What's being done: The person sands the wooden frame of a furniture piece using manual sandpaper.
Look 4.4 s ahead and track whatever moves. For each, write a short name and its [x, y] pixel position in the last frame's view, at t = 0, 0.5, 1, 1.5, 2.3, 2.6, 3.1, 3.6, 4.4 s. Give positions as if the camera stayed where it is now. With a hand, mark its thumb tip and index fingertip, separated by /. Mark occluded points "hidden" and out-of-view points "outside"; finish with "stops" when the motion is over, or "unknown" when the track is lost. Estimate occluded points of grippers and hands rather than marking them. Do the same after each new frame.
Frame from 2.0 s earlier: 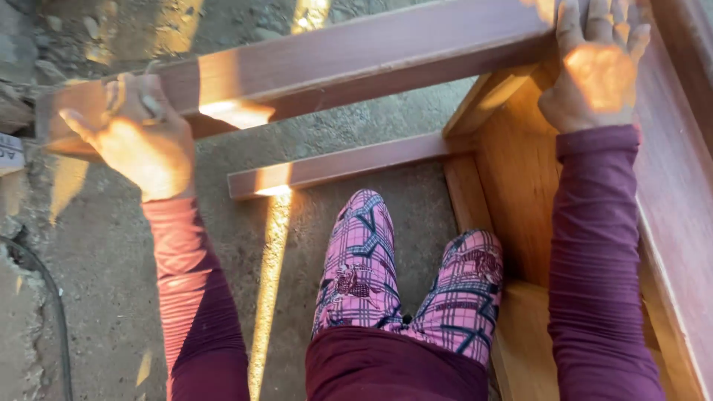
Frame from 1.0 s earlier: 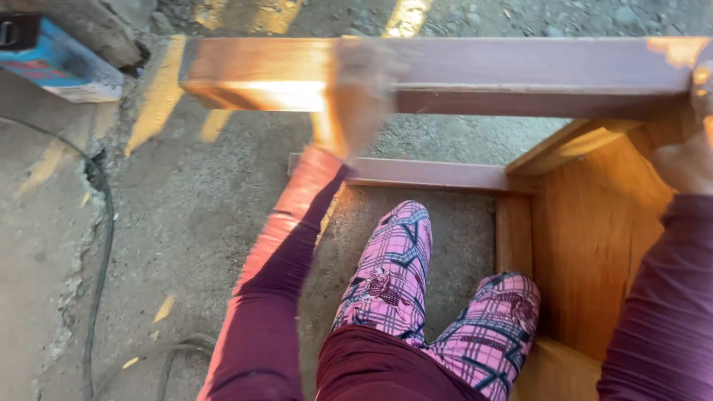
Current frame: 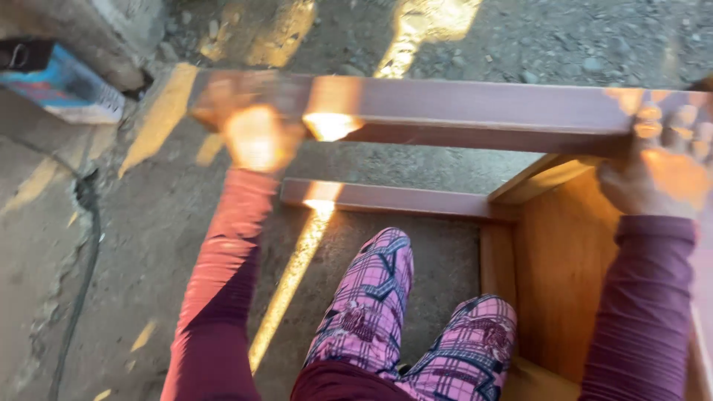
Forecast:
folded piece of reddish sandpaper: [254, 91] [457, 126] [440, 152] [181, 185] [273, 293] [248, 272] [189, 229] [277, 161] [345, 150]
left hand: [300, 123]/[275, 132] [492, 135]/[486, 116] [462, 177]/[468, 155] [190, 177]/[187, 184] [257, 283]/[271, 281] [242, 265]/[247, 258] [189, 219]/[188, 208] [286, 170]/[285, 157] [338, 151]/[334, 139]
right hand: [620, 171]/[668, 94] [579, 167]/[626, 91] [555, 170]/[610, 125] [617, 173]/[626, 155] [219, 150]/[225, 126] [246, 158]/[224, 141] [448, 146]/[470, 119] [520, 132]/[532, 131] [568, 126]/[566, 126]

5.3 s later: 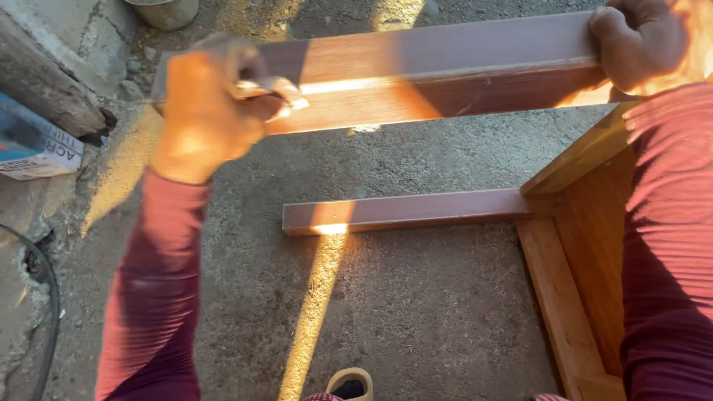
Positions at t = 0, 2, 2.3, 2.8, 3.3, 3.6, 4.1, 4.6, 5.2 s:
folded piece of reddish sandpaper: [271, 94] [312, 202] [308, 204] [308, 208] [410, 212] [365, 207] [389, 212] [372, 213] [406, 206]
left hand: [273, 101]/[253, 75] [311, 210]/[312, 202] [316, 216]/[315, 192] [318, 212]/[317, 201] [411, 221]/[414, 202] [364, 215]/[376, 202] [391, 220]/[385, 202] [379, 218]/[376, 206] [408, 215]/[403, 199]

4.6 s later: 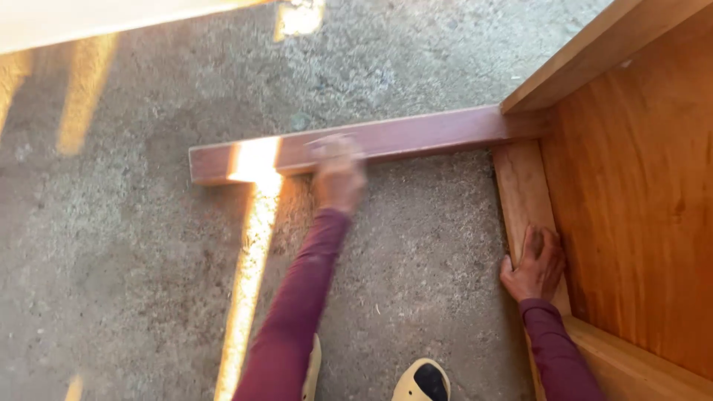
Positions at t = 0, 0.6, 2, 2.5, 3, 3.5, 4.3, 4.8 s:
folded piece of reddish sandpaper: [334, 150] [375, 140] [316, 127] [316, 123] [316, 124] [324, 132] [446, 92] outside
left hand: [343, 157]/[338, 141] [378, 151]/[372, 131] [330, 132]/[317, 116] [333, 129]/[315, 111] [329, 132]/[319, 111] [341, 139]/[328, 121] [438, 80]/[443, 70] [662, 5]/outside
right hand: [506, 258]/[532, 226] [513, 260]/[536, 228] [497, 257]/[538, 232] [662, 249]/[693, 208] outside outside outside outside

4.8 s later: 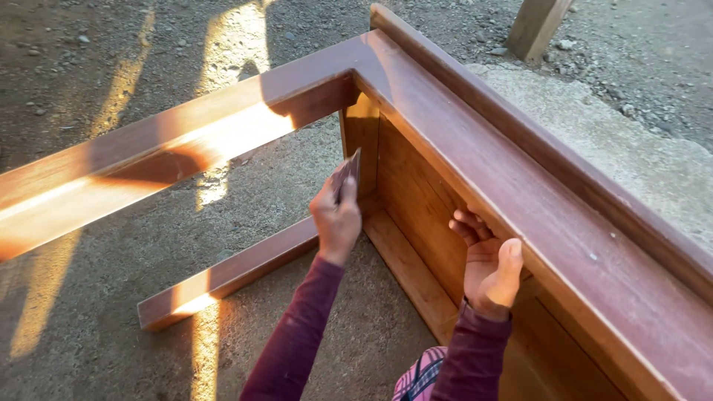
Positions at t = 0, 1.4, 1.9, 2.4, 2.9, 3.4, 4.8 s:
folded piece of reddish sandpaper: [348, 175] [351, 93] [358, 97] [365, 97] [364, 109] [355, 98] [371, 85]
left hand: [350, 180]/[352, 165] [364, 92]/[352, 74] [370, 97]/[364, 78] [375, 98]/[370, 83] [369, 107]/[368, 96] [364, 99]/[362, 87] [379, 98]/[382, 84]
right hand: [510, 238]/[485, 207] [498, 261]/[507, 233] [507, 235]/[491, 218] [505, 242]/[492, 223] [500, 243]/[492, 228] [496, 242]/[489, 227] [502, 242]/[489, 231]

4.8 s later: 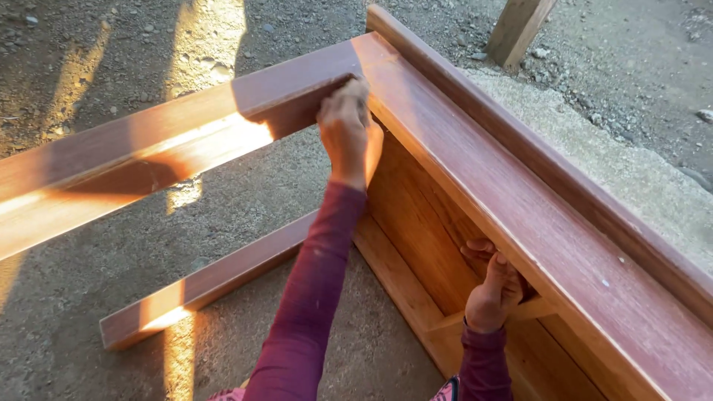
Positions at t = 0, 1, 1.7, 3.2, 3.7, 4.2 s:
folded piece of reddish sandpaper: [354, 89] [342, 84] [379, 127] [407, 134] [399, 128] [377, 118]
left hand: [364, 103]/[367, 87] [345, 88]/[347, 86] [375, 142]/[383, 126] [406, 140]/[410, 126] [397, 132]/[403, 124] [383, 125]/[384, 119]
right hand: [501, 256]/[487, 243] [525, 253]/[502, 222] [526, 253]/[512, 219] [530, 251]/[509, 222] [537, 252]/[511, 225] [537, 252]/[512, 224]

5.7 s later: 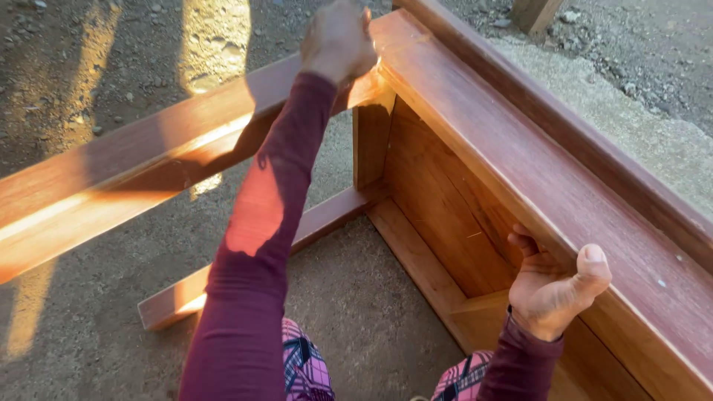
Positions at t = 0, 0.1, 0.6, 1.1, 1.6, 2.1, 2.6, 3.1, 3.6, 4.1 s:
folded piece of reddish sandpaper: hidden hidden hidden [337, 69] [372, 60] [364, 67] [356, 76] [347, 85] [352, 100] [260, 134]
left hand: [360, 30]/[349, 32] [359, 35]/[356, 28] [358, 55]/[351, 46] [347, 75]/[335, 60] [370, 60]/[361, 52] [389, 52]/[363, 45] [361, 65]/[346, 52] [351, 77]/[333, 58] [355, 87]/[343, 68] [279, 146]/[240, 108]
right hand: [591, 251]/[572, 217] [588, 250]/[571, 217] [590, 247]/[572, 218] [590, 249]/[572, 217] [594, 245]/[571, 220] [595, 249]/[581, 217] [599, 248]/[577, 220] [602, 246]/[579, 216] [601, 246]/[582, 216] [624, 254]/[599, 217]

